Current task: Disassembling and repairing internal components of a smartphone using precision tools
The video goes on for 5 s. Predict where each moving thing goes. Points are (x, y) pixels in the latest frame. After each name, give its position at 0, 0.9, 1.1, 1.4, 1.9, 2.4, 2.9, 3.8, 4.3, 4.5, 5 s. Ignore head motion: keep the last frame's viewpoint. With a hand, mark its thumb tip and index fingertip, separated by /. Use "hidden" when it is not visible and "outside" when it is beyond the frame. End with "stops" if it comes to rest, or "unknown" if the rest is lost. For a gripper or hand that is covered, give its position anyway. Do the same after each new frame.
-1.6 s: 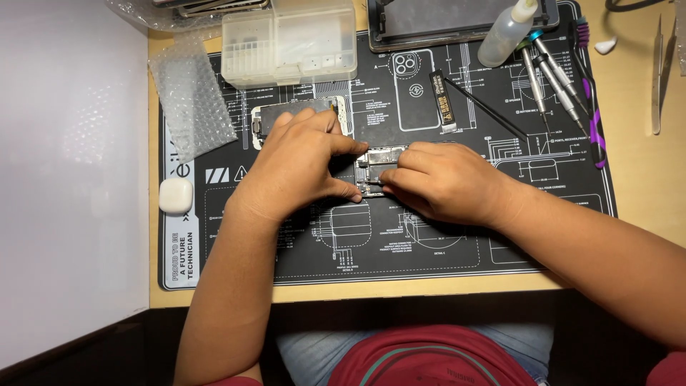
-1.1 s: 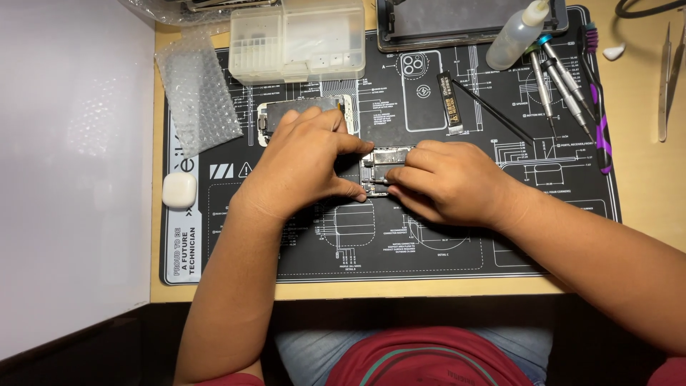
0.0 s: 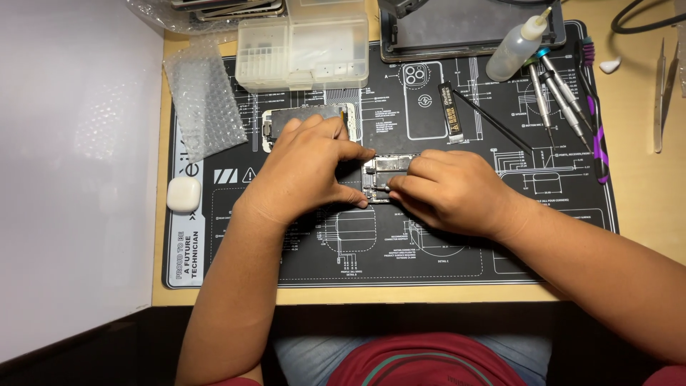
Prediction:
silver precision screwdriver with red cap: (385, 188) (387, 189) (388, 188) (389, 187) (386, 188) (384, 187) (384, 189) (407, 172) stops
left hand: (367, 211)/(363, 160) (369, 213)/(362, 160) (369, 213)/(362, 159) (366, 212)/(363, 159) (368, 212)/(362, 159) (367, 212)/(362, 158) (367, 213)/(363, 158) (363, 202)/(355, 192) (365, 197)/(361, 194) stops
right hand: (395, 187)/(399, 185) (394, 190)/(398, 184) (395, 188)/(399, 184) (400, 187)/(400, 181) (402, 189)/(399, 185) (410, 191)/(399, 187) (408, 193)/(397, 188) (416, 175)/(405, 171) (418, 172)/(403, 167) stops

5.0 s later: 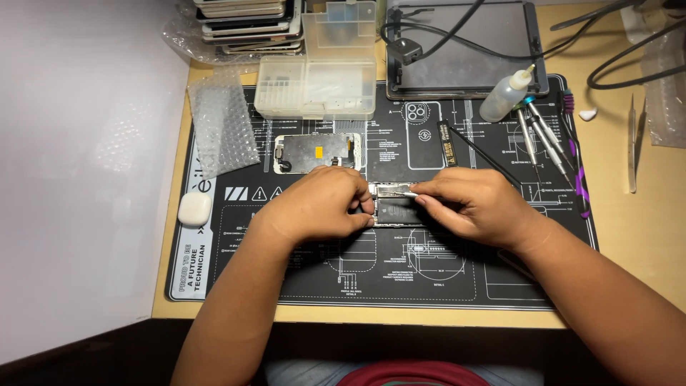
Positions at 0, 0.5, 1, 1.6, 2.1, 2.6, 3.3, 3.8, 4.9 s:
left hand: (368, 220)/(363, 216) (365, 216)/(360, 213) (363, 214)/(361, 213) (366, 215)/(362, 212) (368, 218)/(366, 217) (367, 221)/(365, 216) (366, 215)/(364, 204) (376, 201)/(368, 197) (332, 98)/(330, 98)

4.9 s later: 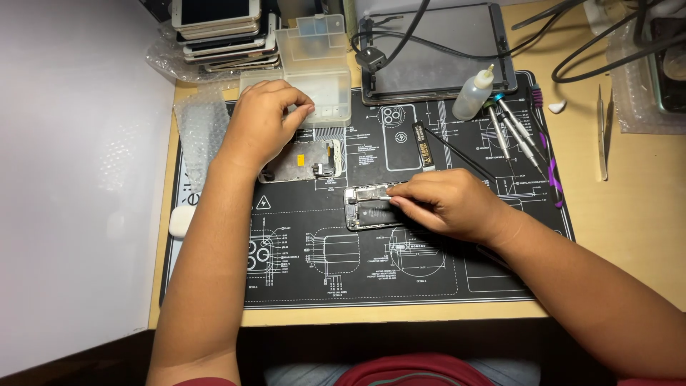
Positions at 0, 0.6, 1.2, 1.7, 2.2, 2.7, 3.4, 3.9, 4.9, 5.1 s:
silver precision screwdriver with red cap: (387, 197) (387, 198) (410, 186) (415, 185) (397, 212) (376, 219) (361, 227) (350, 241) (360, 216) (362, 221)
left hand: (308, 108)/(306, 108) (305, 106)/(308, 105) (345, 241)/(343, 194) (346, 241)/(356, 183) (358, 243)/(368, 190) (358, 242)/(367, 194) (357, 242)/(369, 196) (370, 249)/(361, 241) (345, 214)/(350, 207) (346, 223)/(350, 214)
right hand: (395, 198)/(386, 195) (396, 197)/(386, 195) (416, 197)/(419, 196) (414, 182)/(407, 178) (387, 222)/(400, 187) (369, 224)/(373, 206) (365, 233)/(359, 226) (359, 252)/(346, 252) (360, 226)/(353, 215) (357, 236)/(357, 217)

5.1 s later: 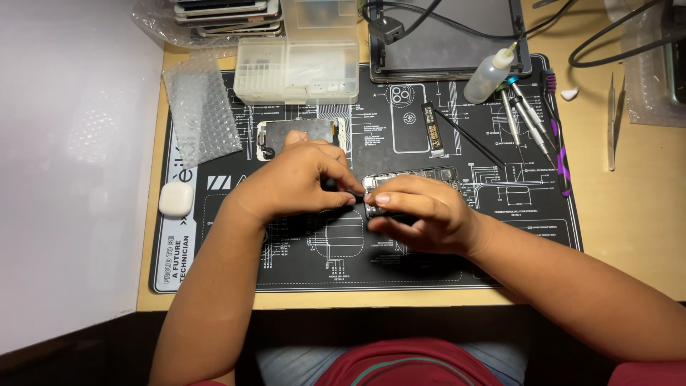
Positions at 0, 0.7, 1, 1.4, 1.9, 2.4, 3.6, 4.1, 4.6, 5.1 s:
silver precision screwdriver with red cap: (376, 203) (380, 204) (380, 203) (390, 202) (431, 176) (442, 164) (450, 143) (453, 142) (445, 143) (390, 201)
left hand: (353, 205)/(357, 196) (362, 217)/(360, 212) (363, 216)/(358, 212) (363, 216)/(356, 207) (369, 204)/(358, 198) (293, 78)/(287, 74) (365, 137)/(359, 134) (314, 88)/(316, 85) (324, 118)/(330, 109) (364, 221)/(377, 176)
right hand: (369, 218)/(372, 197) (379, 210)/(376, 194) (376, 208)/(373, 193) (384, 209)/(390, 189) (431, 186)/(479, 143) (435, 176)/(483, 130) (435, 146)/(449, 134) (434, 144)/(449, 132) (435, 153)/(482, 96) (384, 214)/(405, 191)

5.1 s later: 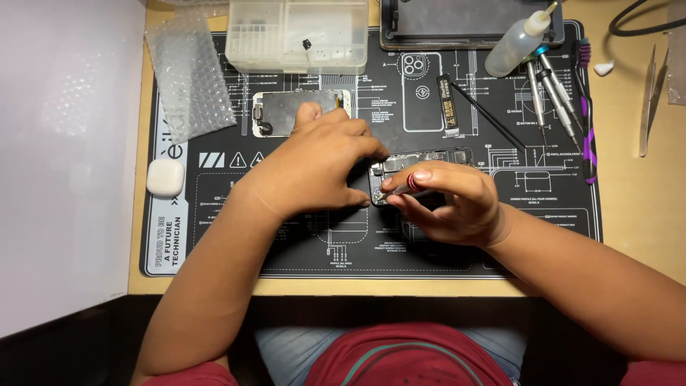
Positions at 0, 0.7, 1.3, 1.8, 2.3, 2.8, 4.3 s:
silver precision screwdriver with red cap: (401, 189) (393, 188) (384, 200) (384, 201) (389, 193) (390, 191) (422, 152)
left hand: (368, 207)/(384, 158) (372, 201)/(383, 159) (369, 209)/(375, 179) (384, 218)/(382, 191) (365, 178)/(369, 164) (360, 167)/(360, 161) (370, 168)/(360, 168)
right hand: (393, 202)/(420, 179) (388, 197)/(410, 180) (376, 211)/(387, 201) (384, 202)/(381, 200) (381, 198)/(392, 186) (377, 203)/(397, 179) (414, 166)/(463, 127)

